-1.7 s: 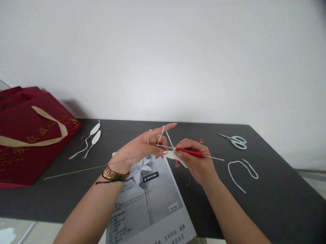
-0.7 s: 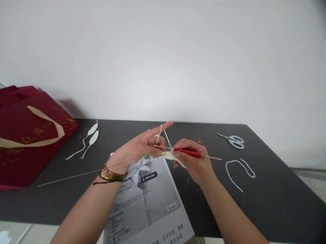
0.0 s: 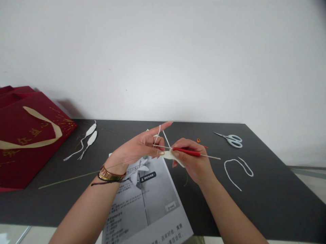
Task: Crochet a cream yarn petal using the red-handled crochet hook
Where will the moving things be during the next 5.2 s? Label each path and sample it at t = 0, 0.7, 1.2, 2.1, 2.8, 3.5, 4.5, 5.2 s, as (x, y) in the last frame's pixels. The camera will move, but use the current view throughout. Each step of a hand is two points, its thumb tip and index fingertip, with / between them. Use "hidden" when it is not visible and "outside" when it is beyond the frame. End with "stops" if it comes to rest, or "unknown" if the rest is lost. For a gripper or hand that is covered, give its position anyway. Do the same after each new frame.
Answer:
cream crocheted petal in progress: (170, 156) (171, 156) (170, 156) (170, 157) (170, 157) (170, 155) (177, 159) (171, 161)
long thin floral wire: (101, 171) (98, 174) (93, 174) (91, 179) (90, 182) (94, 174) (111, 189) (118, 170)
left hand: (161, 156)/(170, 125) (162, 157)/(170, 124) (162, 156)/(170, 124) (166, 153)/(172, 124) (168, 153)/(173, 124) (165, 149)/(174, 126) (170, 157)/(173, 124) (167, 160)/(172, 128)
right hand: (174, 153)/(175, 149) (174, 154)/(176, 149) (174, 154)/(175, 149) (173, 153)/(174, 149) (173, 154)/(175, 149) (175, 152)/(176, 148) (177, 146)/(178, 144) (169, 154)/(172, 149)

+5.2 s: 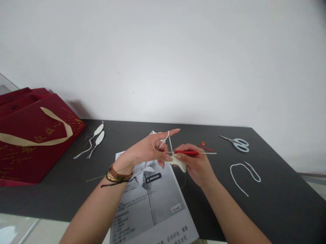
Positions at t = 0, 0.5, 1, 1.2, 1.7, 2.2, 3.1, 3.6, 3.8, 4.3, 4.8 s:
red-handled crochet hook: (185, 152) (187, 152) (194, 149) (192, 149) (185, 149) (186, 152) (187, 151) (191, 150) (192, 150) (187, 152) (185, 149)
cream crocheted petal in progress: (178, 162) (176, 160) (182, 152) (181, 153) (174, 158) (176, 156) (176, 152) (177, 149) (179, 148) (172, 155) (171, 154)
long thin floral wire: (127, 169) (121, 163) (136, 139) (136, 138) (133, 130) (133, 130) (135, 130) (138, 129) (143, 127) (143, 124) (142, 122)
cream working yarn: (170, 141) (171, 140) (173, 135) (171, 135) (169, 136) (168, 137) (167, 135) stops
left hand: (174, 161)/(178, 130) (172, 151)/(179, 129) (179, 151)/(174, 122) (181, 147)/(173, 122) (174, 150)/(175, 122) (174, 149)/(172, 125) (176, 141)/(170, 123) (171, 138)/(171, 126) (177, 146)/(172, 124) (175, 146)/(171, 122) (174, 146)/(172, 123)
right hand: (175, 155)/(178, 151) (178, 154)/(181, 151) (185, 147)/(187, 145) (181, 147)/(183, 145) (177, 150)/(178, 146) (176, 151)/(177, 148) (178, 148)/(179, 146) (181, 148)/(182, 145) (181, 147)/(184, 144) (177, 149)/(178, 143) (180, 147)/(180, 144)

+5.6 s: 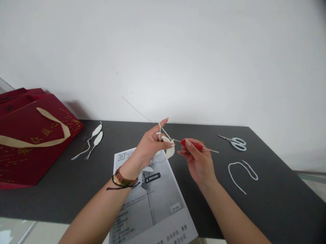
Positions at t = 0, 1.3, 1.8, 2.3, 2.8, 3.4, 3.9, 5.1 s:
cream crocheted petal in progress: (169, 148) (163, 147) (164, 150) (164, 152) (164, 152) (164, 152) (165, 153) (174, 150)
long thin floral wire: (146, 118) (137, 116) (140, 115) (142, 115) (142, 115) (143, 115) (143, 115) (135, 123)
cream working yarn: (165, 131) (159, 128) (160, 129) (161, 131) (161, 130) (162, 131) (162, 130) (166, 133)
left hand: (175, 145)/(167, 120) (169, 142)/(159, 112) (169, 145)/(162, 115) (169, 148)/(164, 116) (170, 148)/(164, 117) (170, 148)/(165, 117) (170, 148)/(165, 117) (180, 143)/(165, 118)

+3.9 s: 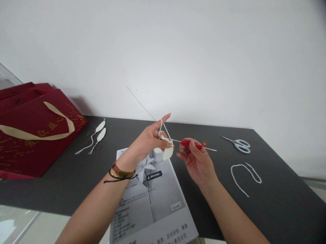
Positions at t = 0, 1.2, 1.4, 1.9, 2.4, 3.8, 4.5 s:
red-handled crochet hook: (190, 144) (198, 141) (198, 141) (199, 140) (197, 140) (192, 145) (194, 141)
cream crocheted petal in progress: (168, 150) (177, 148) (179, 148) (179, 148) (178, 145) (173, 147) (176, 151)
long thin floral wire: (148, 112) (140, 120) (142, 121) (142, 121) (134, 120) (154, 122) (150, 119)
left hand: (174, 145)/(169, 115) (183, 141)/(169, 116) (183, 141)/(169, 117) (183, 142)/(169, 116) (181, 140)/(171, 114) (175, 139)/(172, 121) (181, 143)/(173, 120)
right hand: (191, 142)/(186, 140) (196, 141)/(196, 137) (197, 140)/(196, 137) (200, 138)/(197, 137) (198, 138)/(196, 136) (190, 145)/(189, 140) (199, 139)/(192, 137)

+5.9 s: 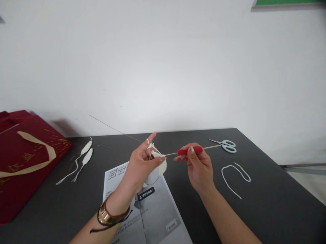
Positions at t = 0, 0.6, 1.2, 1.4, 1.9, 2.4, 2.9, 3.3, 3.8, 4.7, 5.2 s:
red-handled crochet hook: (188, 151) (187, 150) (188, 156) (187, 167) (176, 173) (178, 174) (177, 173) (178, 170) (182, 167) (193, 171) (202, 160)
cream crocheted petal in progress: (162, 165) (162, 166) (162, 163) (161, 161) (162, 155) (164, 152) (164, 153) (165, 148) (169, 150) (167, 152) (171, 166)
long thin floral wire: (126, 135) (126, 135) (125, 135) (120, 136) (120, 132) (112, 145) (112, 138) (103, 168) (120, 158) (101, 171) (123, 141)
cream working yarn: (153, 146) (153, 147) (151, 145) (150, 145) (149, 144) (148, 142) (151, 141) (148, 141) (151, 142) (152, 142) (156, 145)
left hand: (166, 156)/(154, 133) (166, 157)/(154, 133) (166, 154)/(152, 133) (165, 153)/(150, 133) (164, 150)/(149, 131) (160, 150)/(149, 132) (160, 148)/(154, 131) (158, 150)/(145, 129) (159, 150)/(150, 129) (162, 152)/(150, 128) (166, 159)/(163, 133)
right hand: (190, 147)/(186, 150) (190, 145)/(186, 147) (188, 155)/(183, 155) (180, 165)/(176, 161) (173, 173)/(165, 166) (174, 171)/(169, 165) (174, 172)/(169, 164) (176, 169)/(170, 163) (178, 167)/(171, 162) (186, 170)/(179, 163) (201, 160)/(194, 160)

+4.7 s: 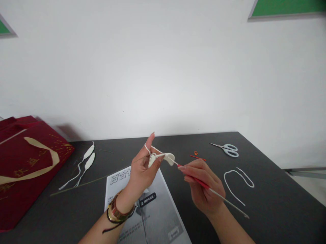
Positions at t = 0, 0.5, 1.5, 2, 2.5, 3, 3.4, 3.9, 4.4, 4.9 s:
red-handled crochet hook: (194, 178) (203, 166) (191, 156) (194, 156) (197, 157) (188, 157) (186, 157) (189, 158) (192, 159) (185, 159)
cream crocheted petal in progress: (169, 158) (172, 172) (175, 169) (171, 174) (171, 176) (175, 174) (172, 163) (172, 174) (170, 176) (172, 167)
long thin floral wire: (104, 178) (126, 148) (114, 159) (121, 145) (123, 140) (110, 170) (109, 211) (91, 186) (92, 191) (123, 206)
cream working yarn: (153, 148) (157, 151) (158, 151) (158, 151) (158, 152) (160, 153) (158, 152) (161, 156) stops
left hand: (163, 158)/(152, 133) (167, 165)/(164, 139) (167, 164)/(163, 139) (166, 164)/(162, 139) (166, 165)/(163, 139) (168, 167)/(165, 139) (168, 163)/(165, 141) (167, 169)/(167, 144) (166, 173)/(168, 147) (168, 169)/(167, 144)
right hand: (187, 176)/(180, 170) (202, 166)/(195, 166) (194, 151)/(189, 154) (197, 150)/(192, 154) (199, 151)/(194, 155) (190, 150)/(185, 155) (188, 152)/(183, 156) (191, 151)/(187, 156) (194, 151)/(190, 157) (186, 153)/(182, 158)

